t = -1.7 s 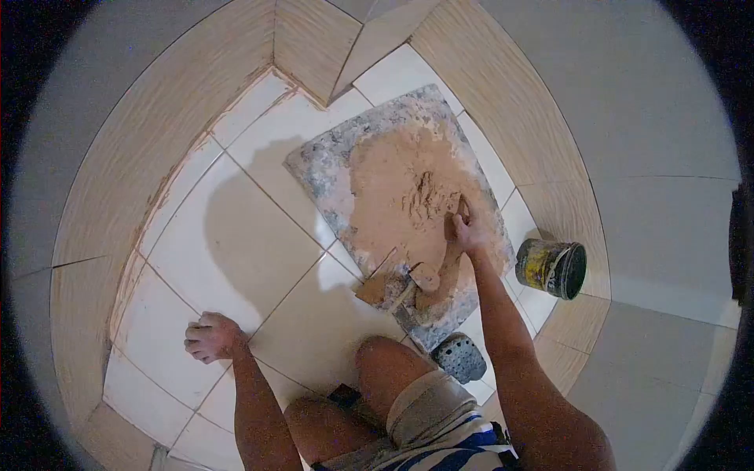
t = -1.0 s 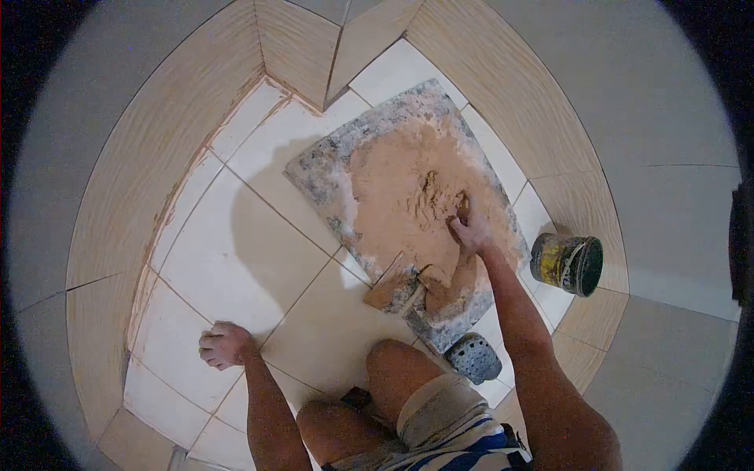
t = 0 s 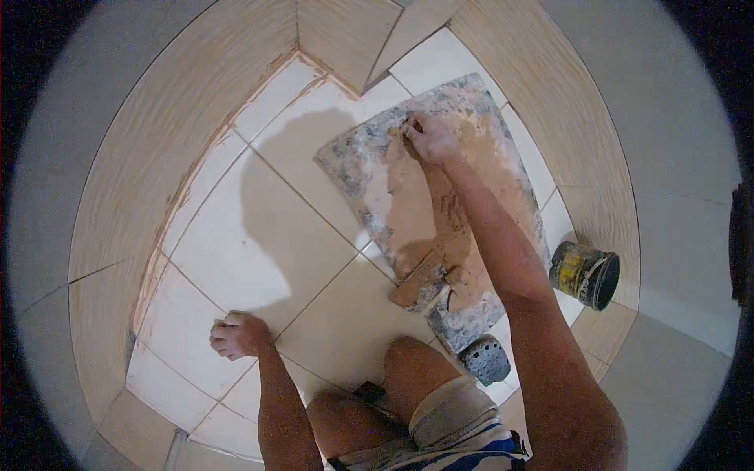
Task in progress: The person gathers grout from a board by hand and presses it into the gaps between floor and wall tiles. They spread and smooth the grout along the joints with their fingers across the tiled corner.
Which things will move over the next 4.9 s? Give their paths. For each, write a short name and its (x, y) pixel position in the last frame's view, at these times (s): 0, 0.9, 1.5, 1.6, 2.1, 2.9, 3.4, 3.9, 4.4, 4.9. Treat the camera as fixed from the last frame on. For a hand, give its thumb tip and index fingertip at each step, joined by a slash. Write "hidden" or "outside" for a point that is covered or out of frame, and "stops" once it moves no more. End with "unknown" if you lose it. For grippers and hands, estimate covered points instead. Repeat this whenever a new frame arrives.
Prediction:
lump of tan grout: (410, 125) (401, 69) (401, 65) (399, 68) (382, 75) (377, 83) (378, 77) hidden hidden hidden
right hand: (405, 129)/(411, 128) (400, 69)/(406, 65) (398, 62)/(409, 60) (395, 67)/(405, 64) (374, 83)/(389, 73) (352, 114)/(367, 83) (361, 96)/(387, 72) (340, 138)/(364, 103) (366, 99)/(378, 76) (326, 107)/(370, 91)

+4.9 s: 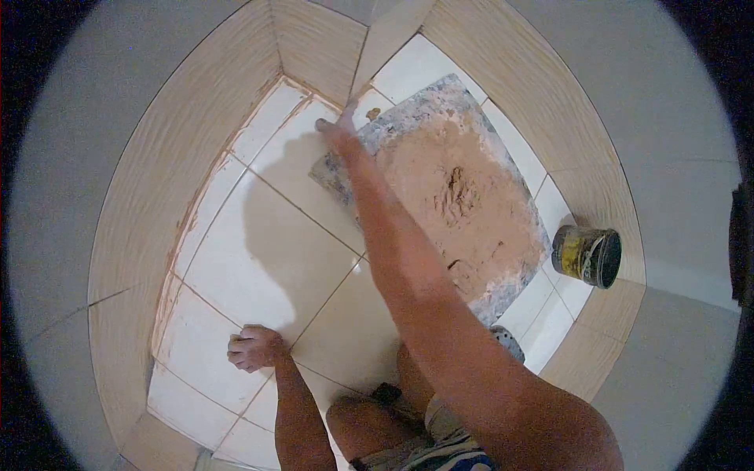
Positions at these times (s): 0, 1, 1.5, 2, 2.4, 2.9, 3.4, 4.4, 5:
right hand: (314, 126)/(353, 106) (362, 102)/(362, 110) (340, 109)/(355, 100) (328, 108)/(354, 106) (319, 110)/(365, 102) (335, 128)/(359, 110) (356, 116)/(384, 109) (351, 103)/(353, 105) (315, 116)/(355, 102)

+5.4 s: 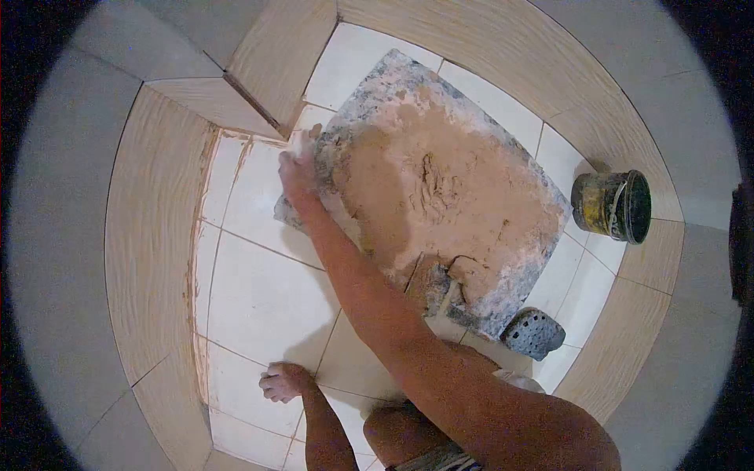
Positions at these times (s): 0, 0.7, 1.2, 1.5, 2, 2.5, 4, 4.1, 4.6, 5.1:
right hand: (279, 156)/(304, 131) (256, 159)/(287, 132) (249, 157)/(282, 121) (278, 157)/(296, 134) (260, 166)/(278, 137) (282, 145)/(293, 129) (262, 165)/(291, 124) (260, 171)/(293, 130) (281, 146)/(291, 131) (283, 141)/(282, 149)

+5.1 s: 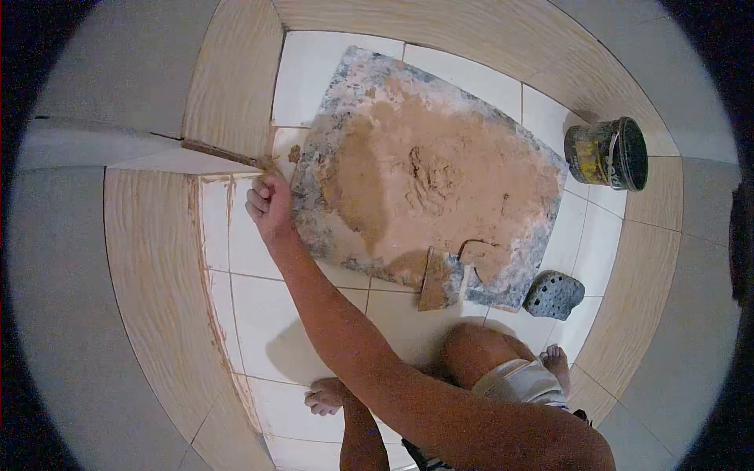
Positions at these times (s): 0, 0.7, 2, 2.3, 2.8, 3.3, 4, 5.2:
right hand: (263, 176)/(265, 184) (250, 207)/(264, 174) (253, 195)/(276, 151) (268, 203)/(283, 166) (246, 196)/(274, 163) (234, 205)/(264, 159) (245, 195)/(273, 160) (258, 192)/(275, 155)

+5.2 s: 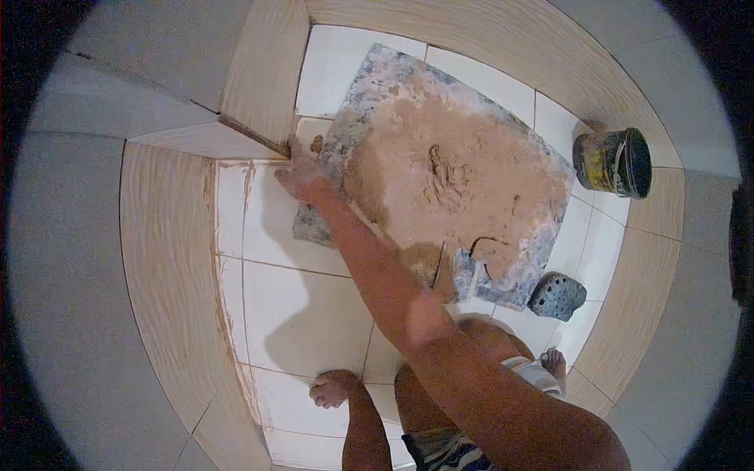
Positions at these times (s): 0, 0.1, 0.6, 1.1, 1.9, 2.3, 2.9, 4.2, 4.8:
right hand: (279, 179)/(297, 144) (272, 186)/(292, 157) (312, 150)/(322, 128) (311, 141)/(319, 135) (291, 187)/(303, 172) (306, 142)/(311, 123) (290, 129)/(296, 118) (288, 193)/(293, 169) (298, 190)/(302, 159)

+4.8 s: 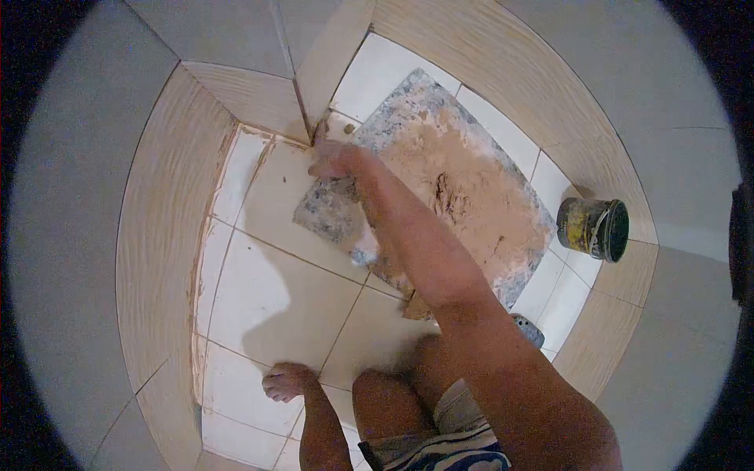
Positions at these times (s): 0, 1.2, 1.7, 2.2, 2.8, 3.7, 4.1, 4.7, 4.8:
left hand: (272, 371)/(270, 380) (271, 367)/(266, 379) (271, 370)/(270, 379) (271, 371)/(270, 379) (271, 371)/(268, 380) (271, 371)/(268, 379) (268, 339)/(255, 349) (301, 275)/(281, 272) (300, 274)/(280, 273)
right hand: (310, 177)/(320, 151) (345, 143)/(357, 116) (318, 167)/(328, 149) (320, 149)/(326, 136) (342, 129)/(345, 100) (333, 143)/(328, 138) (345, 144)/(346, 129) (320, 139)/(318, 124) (315, 151)/(315, 136)

